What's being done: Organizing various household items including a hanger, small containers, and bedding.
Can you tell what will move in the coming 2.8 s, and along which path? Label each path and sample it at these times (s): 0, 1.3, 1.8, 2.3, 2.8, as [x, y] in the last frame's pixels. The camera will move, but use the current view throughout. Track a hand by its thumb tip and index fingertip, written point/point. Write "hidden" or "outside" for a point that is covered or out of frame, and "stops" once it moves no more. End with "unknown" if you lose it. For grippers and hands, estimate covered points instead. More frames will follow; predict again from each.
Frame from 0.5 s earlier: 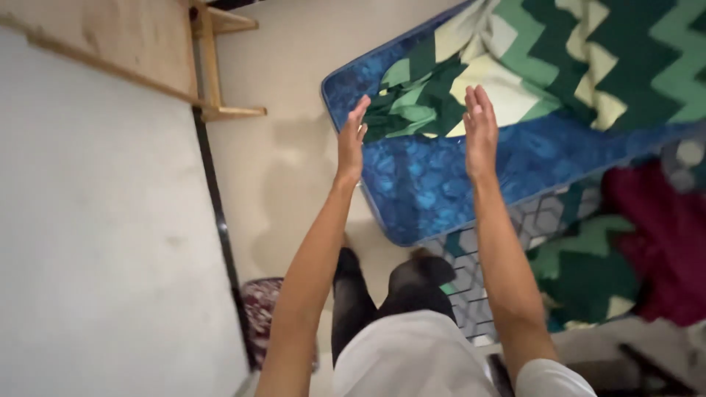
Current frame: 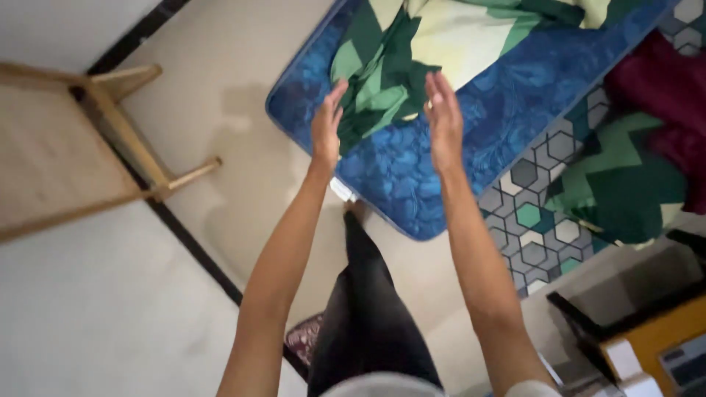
green zigzag patterned sheet: [425, 50] [377, 109] [371, 85] [367, 79] [359, 74]
left hand: [325, 101]/[344, 87] [366, 98]/[369, 80] [368, 105]/[372, 96] [368, 88]/[373, 85] [359, 75]/[362, 56]
right hand: [442, 96]/[442, 73] [405, 157]/[411, 162] [384, 111]/[382, 106] [394, 121]/[398, 123] [384, 101]/[393, 99]

